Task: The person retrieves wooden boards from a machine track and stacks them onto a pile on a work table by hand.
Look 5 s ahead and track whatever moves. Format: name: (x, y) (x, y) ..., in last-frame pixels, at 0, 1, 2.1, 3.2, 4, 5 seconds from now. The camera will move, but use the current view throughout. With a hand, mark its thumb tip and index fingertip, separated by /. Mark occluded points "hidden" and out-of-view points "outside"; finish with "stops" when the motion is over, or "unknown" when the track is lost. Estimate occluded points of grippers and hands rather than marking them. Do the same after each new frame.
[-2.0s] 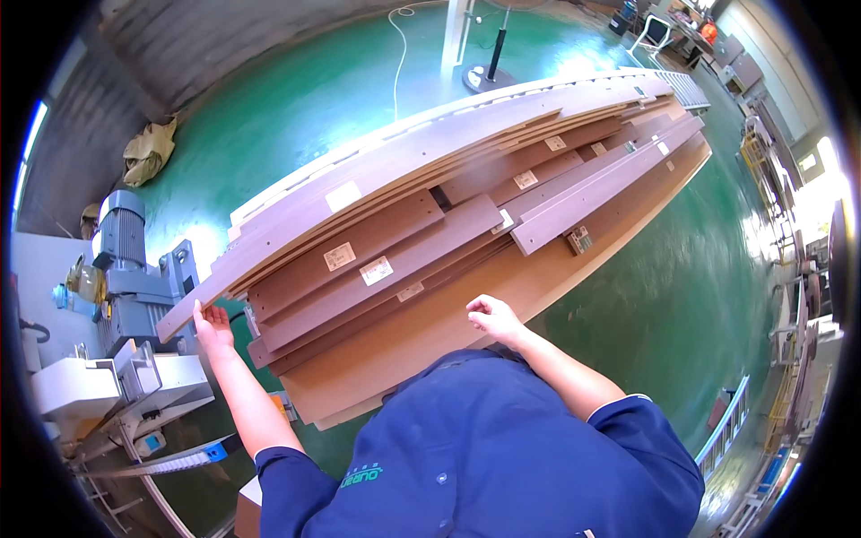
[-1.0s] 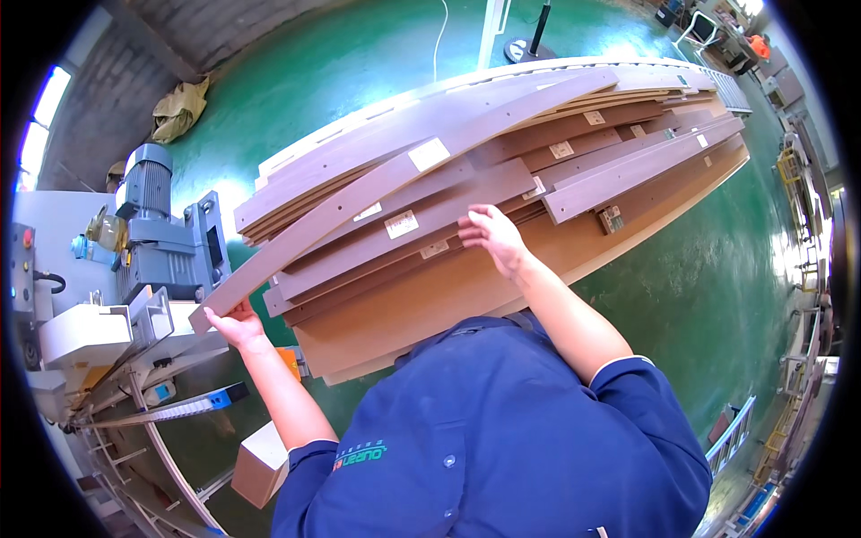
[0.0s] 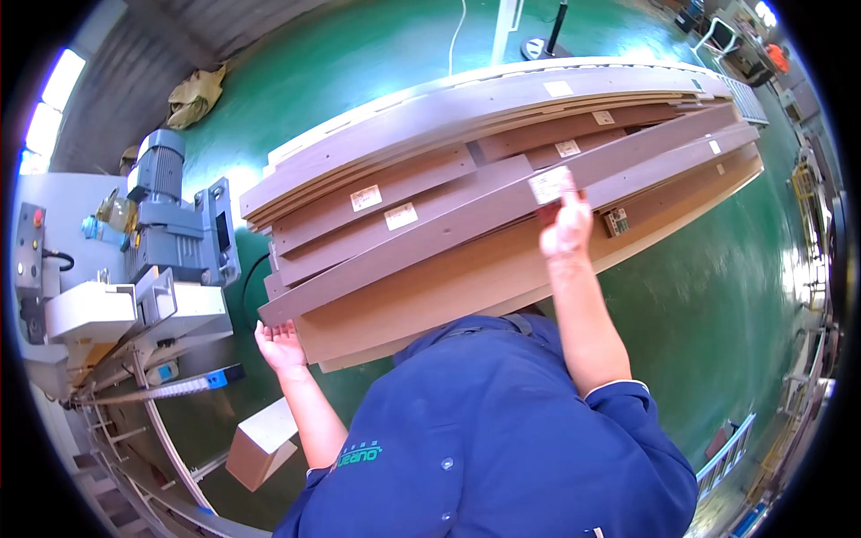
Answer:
long mauve wooden board with label: (527, 196) (594, 250) (634, 230) (487, 161) (473, 149) (473, 149)
short mauve wooden board with label: (402, 215) (451, 184) (612, 144) (598, 150) stops
long mauve wooden board with white label and green sticker: hidden hidden hidden (169, 271) (169, 271) (264, 196)
left hand: (255, 324)/(265, 318) (445, 205)/(444, 177) (582, 160)/(574, 140) (446, 284)/(452, 280) (394, 289)/(405, 288) (369, 305)/(379, 304)
right hand: (566, 177)/(563, 174) (622, 234)/(616, 223) (641, 223)/(636, 216) (535, 140)/(529, 139) (481, 136)/(486, 144) (492, 113)/(465, 87)

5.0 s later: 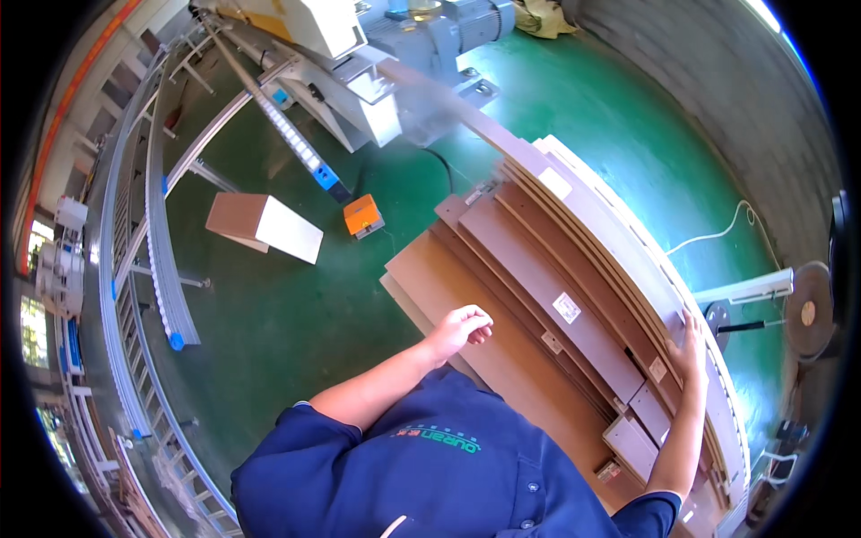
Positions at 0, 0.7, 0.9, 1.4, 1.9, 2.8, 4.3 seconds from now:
long mauve wooden board with white label and green sticker: (554, 183) (662, 312) (665, 344) (650, 359) (649, 348) (651, 360) (651, 360)
left hand: (487, 318)/(490, 325) (507, 338)/(509, 344) (510, 332)/(513, 340) (529, 322)/(531, 329) (511, 328)/(513, 336) (456, 334)/(451, 327) unknown
right hand: (671, 342)/(684, 310) (674, 359)/(687, 333) (679, 389)/(688, 366) (669, 403)/(681, 383) (671, 387)/(676, 376) (631, 394)/(646, 381) (583, 456)/(598, 461)

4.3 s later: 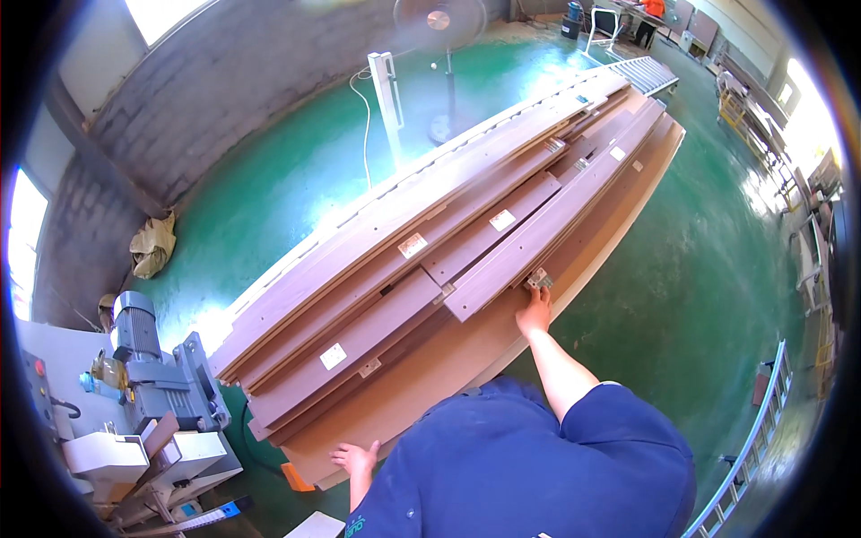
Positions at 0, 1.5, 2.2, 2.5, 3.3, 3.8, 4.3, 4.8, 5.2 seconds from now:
long mauve wooden board with white label: (159, 437) (159, 437) (189, 398) (233, 369) (284, 328) (370, 303) (392, 287) (403, 281) (409, 279)
right hand: (523, 308)/(533, 288) (540, 287)/(549, 271) (486, 342)/(487, 330) (459, 352)/(457, 340) (458, 354)/(455, 347) (454, 353)/(450, 349) (418, 308)/(415, 297) (405, 288)/(407, 286) (405, 300)/(415, 289)

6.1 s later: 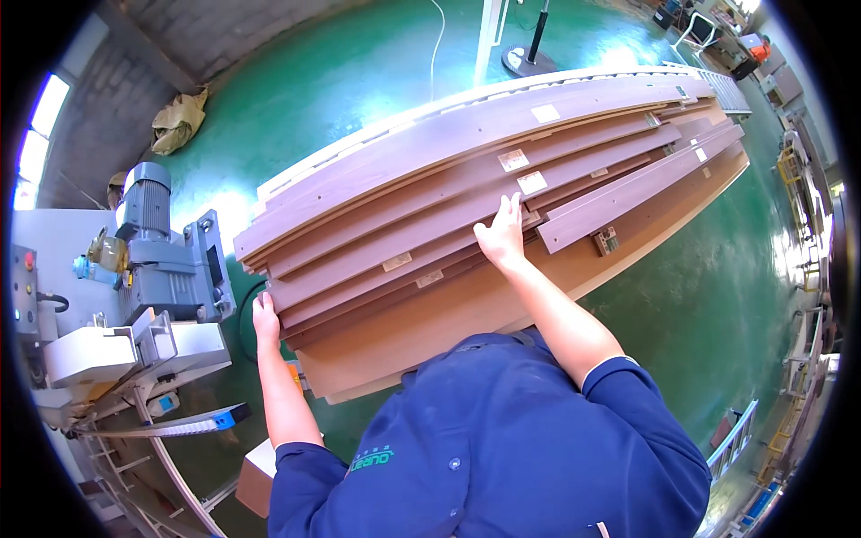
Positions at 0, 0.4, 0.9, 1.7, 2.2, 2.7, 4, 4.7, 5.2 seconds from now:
long mauve wooden board with white label: (519, 187) (516, 188) (500, 166) stops
medium mauve wooden board with drilled holes: hidden hidden hidden hidden hidden (141, 360) (160, 329) (191, 287) (254, 245)
left hand: (264, 292)/(266, 291) (274, 304)/(264, 305) (296, 320)/(271, 324) (373, 378)/(343, 378) unknown
right hand: (481, 225)/(508, 196) (496, 249)/(504, 217) (501, 297)/(498, 273) (497, 299)/(503, 273) (501, 291)/(503, 267) (497, 294)/(501, 272) (248, 263)/(230, 238) (314, 211)/(289, 193) (436, 175)/(408, 151)

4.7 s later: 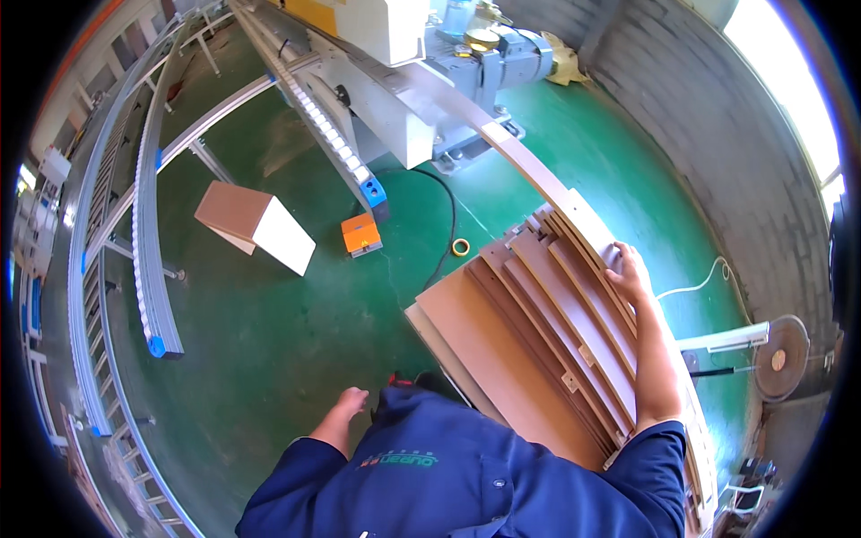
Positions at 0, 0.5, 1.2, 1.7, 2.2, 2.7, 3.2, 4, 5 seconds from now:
medium mauve wooden board with drilled holes: (509, 144) (574, 220) (592, 347) (618, 387) (613, 386) (633, 394) stops
left hand: (368, 391)/(366, 400) (430, 306)/(435, 311) (537, 260)/(541, 271) (577, 339)/(566, 351) (575, 324)/(570, 325) (473, 316)/(467, 305) (450, 342)/(438, 291) (455, 343)/(444, 291) (456, 344)/(446, 292)
right hand: (608, 271)/(616, 244) (651, 361)/(660, 333) (654, 469)/(663, 453) (661, 476)/(672, 462) (652, 461)/(658, 459) (628, 460)/(634, 455) (542, 460)/(569, 447) (551, 452)/(578, 441) (525, 393)/(530, 380)

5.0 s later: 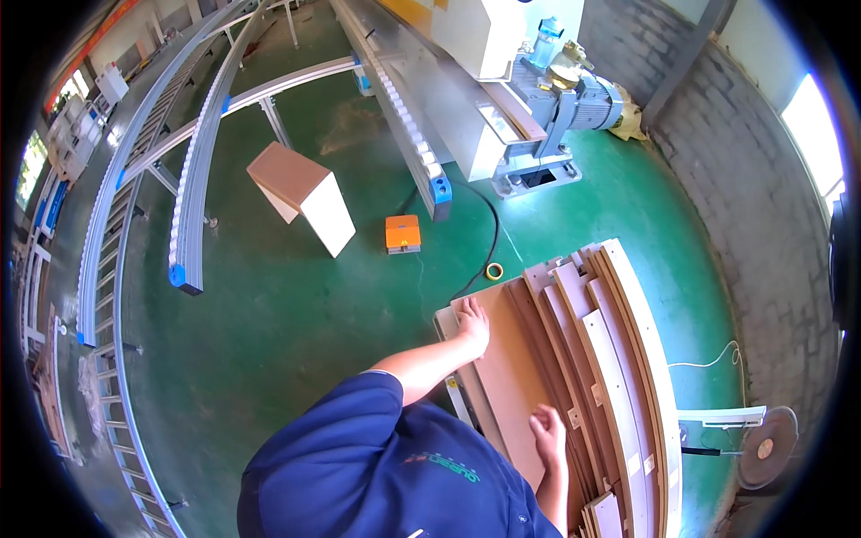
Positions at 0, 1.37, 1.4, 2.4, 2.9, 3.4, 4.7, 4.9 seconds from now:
medium mauve wooden board with drilled holes: (509, 106) (537, 136) (537, 138) (579, 311) (624, 431) (631, 444) (649, 442) (649, 442)
left hand: (476, 358)/(480, 306) (479, 329)/(479, 309) (479, 328)/(478, 309) (556, 230)/(562, 241) (606, 381)/(603, 386) (616, 386)/(609, 393) (478, 371)/(479, 323) (482, 370)/(482, 322)
right hand: (531, 419)/(538, 408) (605, 262)/(620, 238) (606, 264)/(620, 239) (585, 483)/(606, 464) outside/(642, 529) (625, 531)/(642, 522) (532, 495)/(552, 481) (518, 490)/(544, 479)

